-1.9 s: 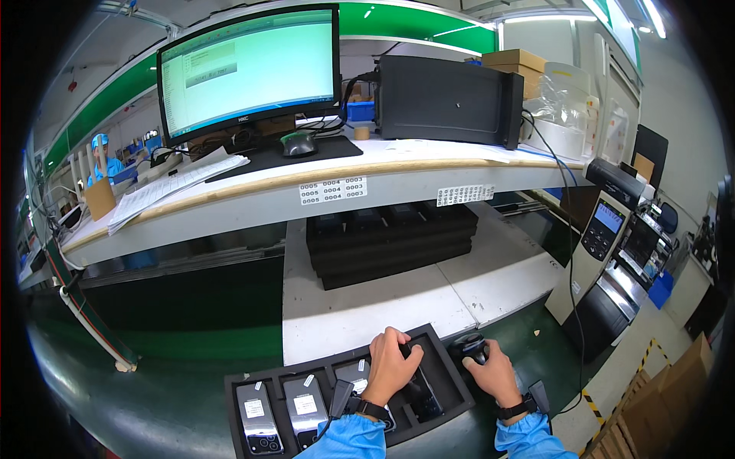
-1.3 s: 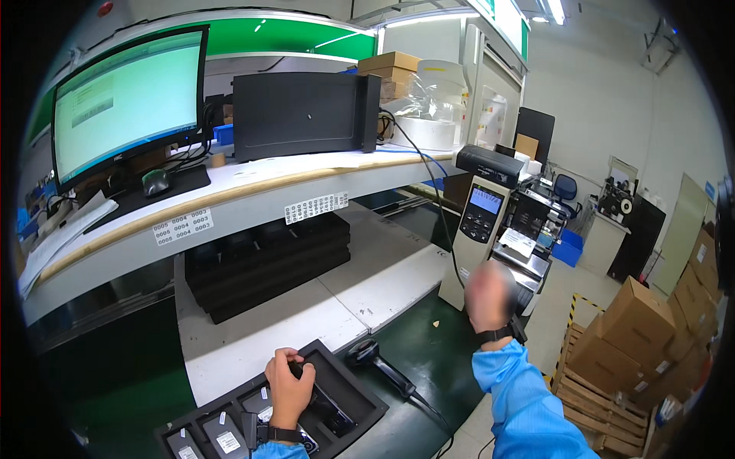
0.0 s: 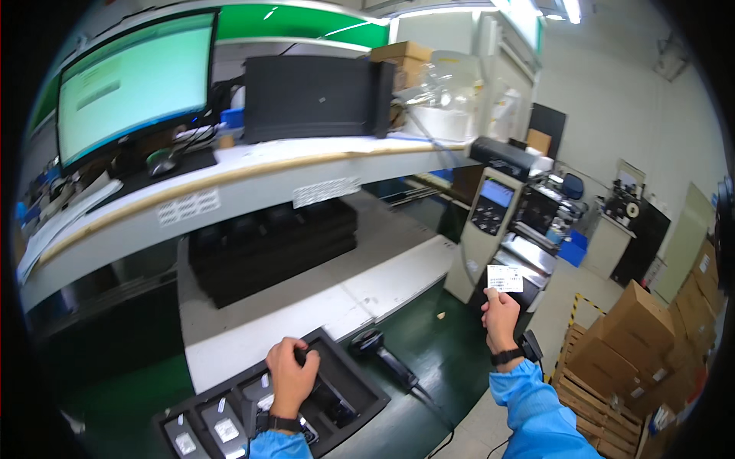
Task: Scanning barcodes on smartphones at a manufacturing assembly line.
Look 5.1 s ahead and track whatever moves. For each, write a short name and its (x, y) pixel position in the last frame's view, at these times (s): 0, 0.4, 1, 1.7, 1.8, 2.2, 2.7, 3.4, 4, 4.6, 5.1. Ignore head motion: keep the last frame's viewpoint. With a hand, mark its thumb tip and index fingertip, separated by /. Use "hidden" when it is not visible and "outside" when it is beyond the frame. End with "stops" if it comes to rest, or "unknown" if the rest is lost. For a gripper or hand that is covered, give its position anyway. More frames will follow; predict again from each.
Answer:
black handheld barcode scanner: (384, 356) (384, 356) (385, 350) (306, 416) (314, 411) (398, 346) (392, 347) (389, 345) stops
silver-blue smartphone with white sticker: (271, 411) (271, 411) (271, 411) (271, 411) (276, 414) (285, 412) (277, 412) (269, 401) (258, 387) (261, 393) (279, 416)
white printed barcode label: (505, 279) (354, 389) stops
left hand: (313, 354)/(303, 348) (323, 349)/(311, 346) (321, 363)/(307, 344) (269, 382)/(262, 369) (277, 386)/(266, 370) (305, 394)/(275, 371) (290, 395)/(261, 364) (274, 395)/(252, 366) (264, 389)/(245, 362) (266, 385)/(247, 361) (283, 390)/(256, 369)
right hand: (491, 289)/(482, 296) (374, 399)/(384, 406) (387, 359)/(395, 334) (309, 430)/(311, 425) (319, 426)/(320, 414) (395, 357)/(398, 351) (389, 352)/(396, 352) (379, 354)/(390, 348) (371, 352)/(380, 347) (371, 351)/(381, 345) (380, 351)/(388, 347)

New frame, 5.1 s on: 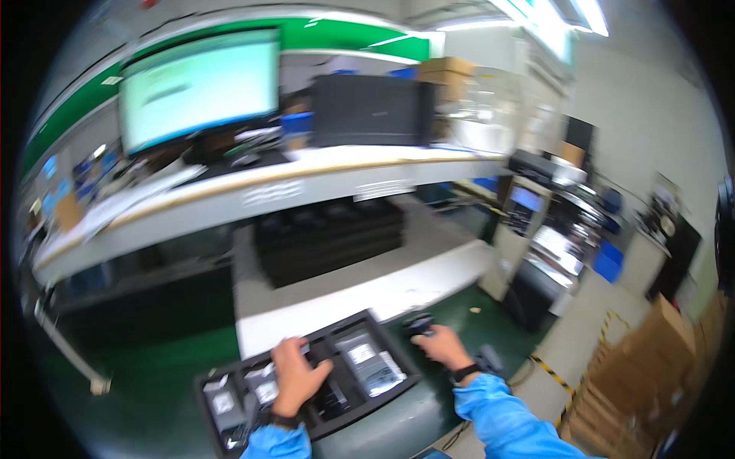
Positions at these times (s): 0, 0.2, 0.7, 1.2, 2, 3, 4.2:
black handheld barcode scanner: (424, 330) (426, 332) (417, 335) (416, 331) (419, 336) (419, 336) (377, 350)
white printed barcode label: (552, 241) (552, 241) (552, 241) (552, 241) (577, 231) (343, 372) (358, 392)
left hand: (326, 363)/(304, 342) (337, 357)/(314, 336) (343, 357)/(315, 340) (343, 361)/(315, 341) (344, 361)/(316, 338) (333, 363)/(308, 332) (266, 366)/(252, 354)
right hand: (417, 339)/(424, 337) (430, 335)/(435, 336) (435, 333)/(440, 335) (451, 324)/(460, 309) (571, 228)/(566, 234) (369, 380)/(374, 388) (387, 360)/(378, 362)

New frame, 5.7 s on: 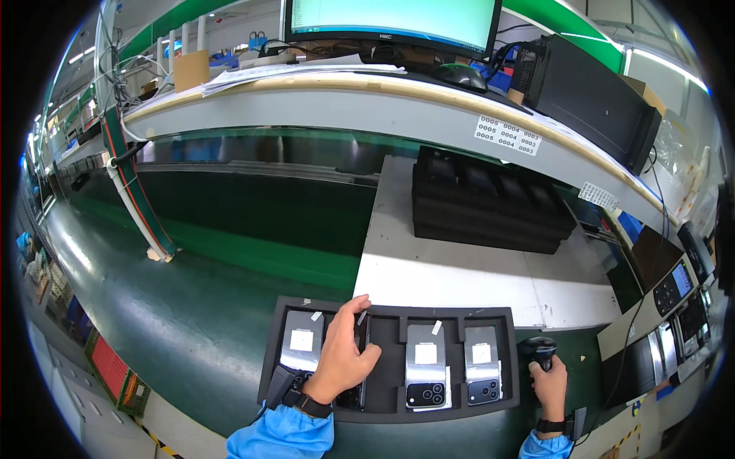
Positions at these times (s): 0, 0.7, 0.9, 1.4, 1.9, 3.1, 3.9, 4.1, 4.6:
silver-blue smartphone with white sticker: (359, 361) (357, 360) (357, 362) (356, 361) (356, 360) (346, 323) (358, 356) (358, 360) (360, 362)
left hand: (370, 345)/(365, 299) (366, 345)/(361, 306) (366, 345)/(359, 306) (365, 345)/(361, 307) (365, 345)/(360, 304) (345, 335)/(346, 296) (367, 341)/(362, 298) (377, 350)/(370, 308) (371, 327)/(350, 287)
right hand: (535, 365)/(538, 365) (533, 366)/(539, 365) (533, 367)/(539, 364) (533, 366)/(539, 362) (535, 365)/(540, 363) (670, 323)/(659, 325) (374, 397)/(381, 405) (392, 394)/(393, 387) (543, 373)/(561, 351)

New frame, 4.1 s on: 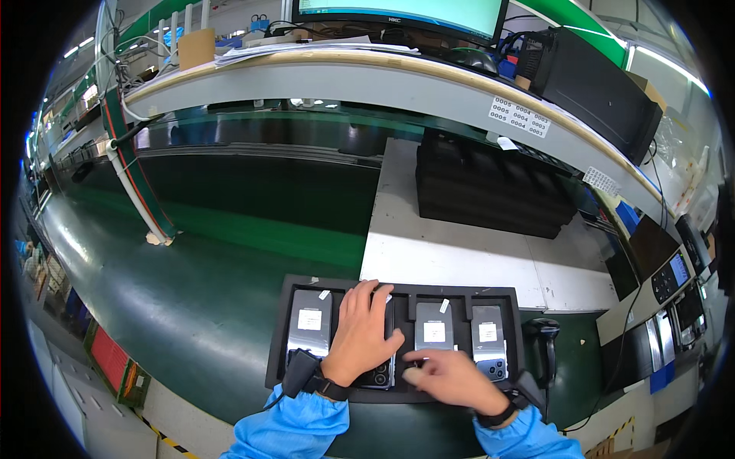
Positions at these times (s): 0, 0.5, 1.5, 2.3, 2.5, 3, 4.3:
black handheld barcode scanner: (546, 342) (554, 340) (390, 343) (540, 347) (541, 346) (543, 347) (543, 340)
silver-blue smartphone with white sticker: (308, 330) (308, 330) (320, 333) (283, 321) (284, 319) (294, 329) (305, 329)
left hand: (394, 331)/(388, 287) (391, 306)/(371, 265) (327, 288)/(311, 256) (284, 301)/(296, 269) (285, 300)/(296, 270) (302, 306)/(312, 283) (318, 305)/(311, 277)
right hand: (410, 375)/(410, 368) (550, 356)/(567, 335) (378, 369)/(403, 306) (535, 358)/(556, 331) (537, 354)/(559, 328) (536, 351)/(557, 328) (535, 346)/(554, 324)

